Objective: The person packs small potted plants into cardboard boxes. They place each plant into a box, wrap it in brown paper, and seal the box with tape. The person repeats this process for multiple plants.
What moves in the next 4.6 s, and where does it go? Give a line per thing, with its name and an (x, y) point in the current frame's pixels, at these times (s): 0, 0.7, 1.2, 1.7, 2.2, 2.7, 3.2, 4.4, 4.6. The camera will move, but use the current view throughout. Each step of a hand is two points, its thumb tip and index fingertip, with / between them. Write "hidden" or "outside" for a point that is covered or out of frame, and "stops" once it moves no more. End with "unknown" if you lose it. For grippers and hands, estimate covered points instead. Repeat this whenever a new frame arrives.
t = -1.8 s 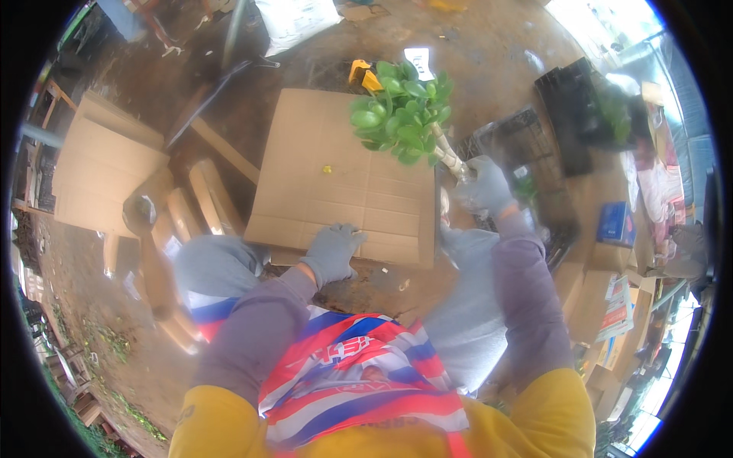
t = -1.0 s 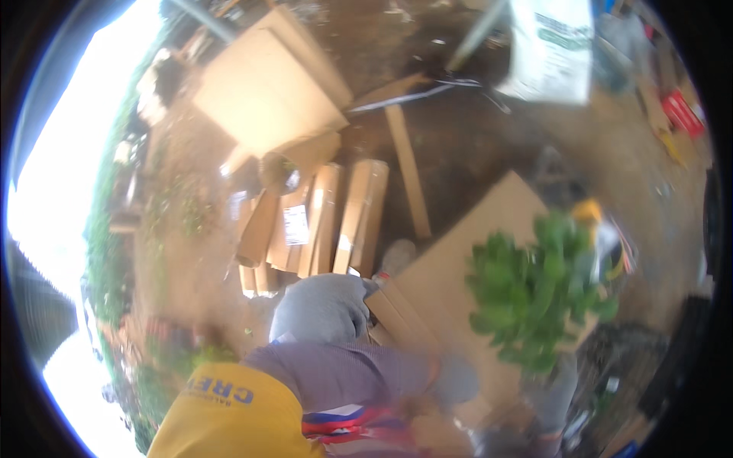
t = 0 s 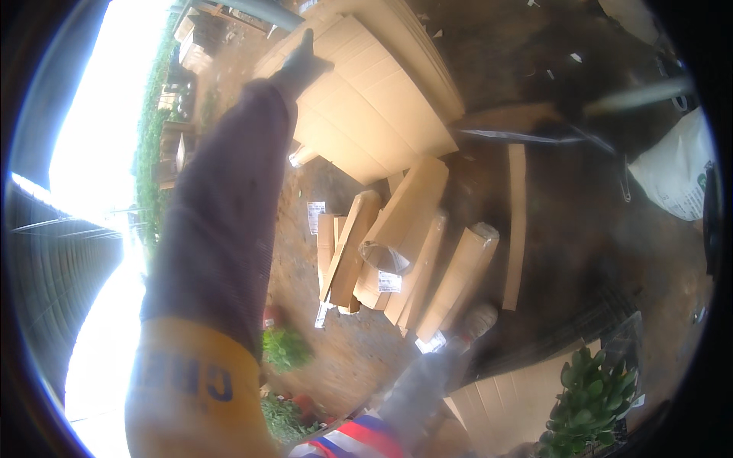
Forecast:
small leafy plant with white tag and wrapped roots: (589, 410) (585, 417) (573, 451) outside hidden (561, 452) (507, 410) (503, 401) (504, 402)
flat creased cardboard sheet: (364, 101) (363, 133) (444, 141) (553, 235) (591, 247) (538, 294) (549, 308) (554, 360) (556, 359)
left hand: (328, 67)/(306, 33) (310, 93)/(306, 85) (324, 215)/(302, 186) (444, 302)/(439, 282) (469, 296)/(483, 283) (450, 310)/(458, 298) (455, 335)/(459, 320) (492, 413)/(493, 413) (496, 416)/(498, 416)
right hand: (520, 450)/(538, 441) outside/(531, 453) outside/(530, 457) (547, 457)/(559, 454) outside (542, 435)/(560, 433) (513, 418)/(526, 410) (510, 416)/(535, 405) (510, 417)/(538, 406)

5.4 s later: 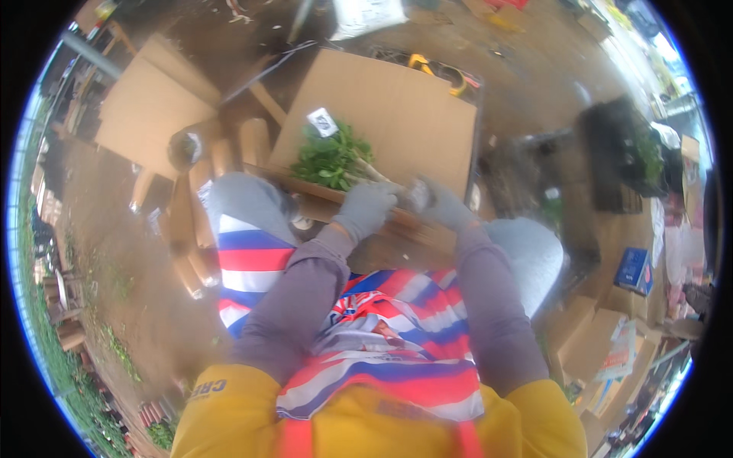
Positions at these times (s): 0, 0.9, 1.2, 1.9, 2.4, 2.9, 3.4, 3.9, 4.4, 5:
small leafy plant with white tag and wrapped roots: (346, 161) (348, 161) (358, 155) (370, 158) (373, 163) stops
red-handled cutting tool: (470, 80) (470, 80) (470, 80) (470, 80) (470, 80) (476, 72) (483, 64) (361, 82) (351, 66) (349, 62)
left hand: (390, 207)/(396, 198) (400, 204)/(400, 204) (420, 194)/(419, 194) (269, 105)/(269, 101) (271, 102)/(274, 99) (277, 108)/(277, 107) (293, 103)/(290, 104) (322, 79)/(320, 83) (327, 59)/(328, 61) (326, 52)/(329, 57)
right hand: (413, 217)/(419, 176) (441, 211)/(432, 174) (452, 197)/(441, 160) (451, 194)/(453, 159) (480, 84)/(482, 73) (479, 80)/(474, 72) (471, 67)/(472, 53) (339, 82)/(340, 64) (332, 80)/(339, 52) (330, 62)/(329, 58)

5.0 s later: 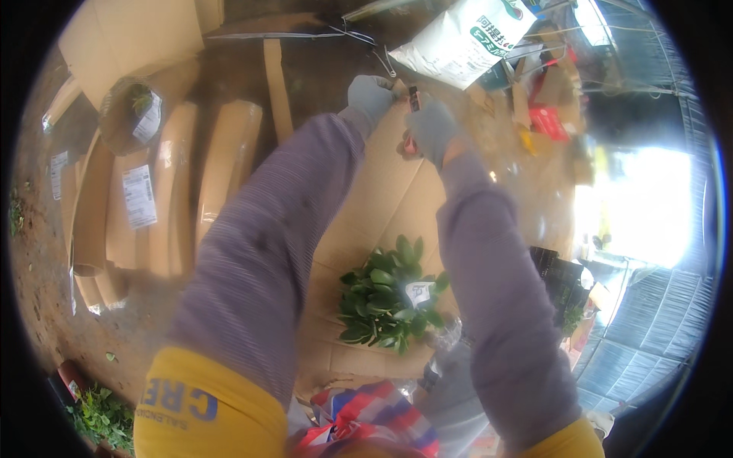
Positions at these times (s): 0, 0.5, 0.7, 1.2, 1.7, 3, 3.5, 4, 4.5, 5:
flat creased cardboard sheet: (384, 235) (384, 235) (382, 235) (382, 233) (383, 233) (366, 242) (363, 249) (368, 271) (368, 271) (359, 265)
red-handled cutting tool: (412, 118) (409, 129) (404, 125) (401, 133) (384, 159) (388, 153) (374, 185) (326, 245) (438, 230) (455, 345)
small cardboard strip offcut: hidden hidden hidden hidden hidden (381, 95) (373, 97) (353, 52) hidden hidden
left hand: (405, 92)/(399, 96) (395, 93)/(394, 89) (399, 96)/(393, 94) (398, 91)/(388, 92) (397, 80)/(388, 86) (366, 120)/(358, 121) (362, 121)/(355, 121) (354, 83)/(347, 87) (298, 103)/(280, 116) (234, 206)/(229, 197)
right hand: (408, 117)/(405, 106) (401, 131)/(399, 128) (399, 125)/(396, 120) (382, 149)/(388, 144) (384, 175)/(384, 164) (384, 157)/(384, 153) (364, 196)/(367, 191) (329, 235)/(325, 224) (427, 241)/(421, 235) (437, 338)/(440, 336)

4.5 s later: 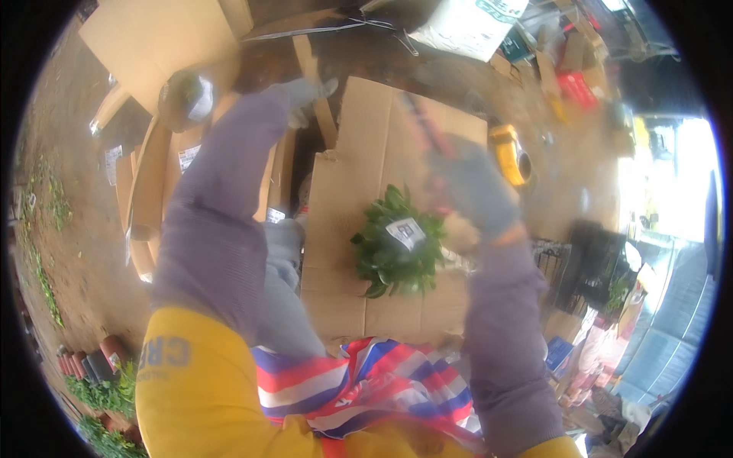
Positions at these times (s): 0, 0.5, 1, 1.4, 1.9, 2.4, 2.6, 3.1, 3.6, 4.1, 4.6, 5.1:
flat creased cardboard sheet: (389, 212) (395, 219) (401, 213) (410, 208) (419, 210) (424, 214) (423, 216) (423, 214) (423, 212) (428, 210) (426, 218) (425, 205)
red-handled cutting tool: (432, 140) (485, 293) (478, 275) (509, 286) (379, 225) (375, 188) (376, 187) (372, 192) (372, 197) (368, 173) (369, 226) (378, 239)
left hand: (327, 83)/(314, 97) (279, 176)/(275, 171) (299, 209)/(300, 206) (332, 202)/(322, 186) (361, 160)/(348, 155) (358, 154)/(355, 163) (361, 157)/(356, 166) (358, 155)/(356, 164) (365, 161)/(356, 168) (365, 155)/(360, 168) (361, 148)/(357, 156) (361, 189)/(348, 191)
right hand: (435, 164)/(433, 164) (474, 294)/(477, 293) (469, 273)/(470, 272) (499, 285)/(510, 277) (380, 246)/(393, 210) (379, 209)/(385, 180) (377, 203)/(382, 174) (375, 212)/(382, 175) (372, 220)/(381, 186) (369, 183)/(377, 162) (371, 247)/(377, 221) (381, 258)/(387, 226)

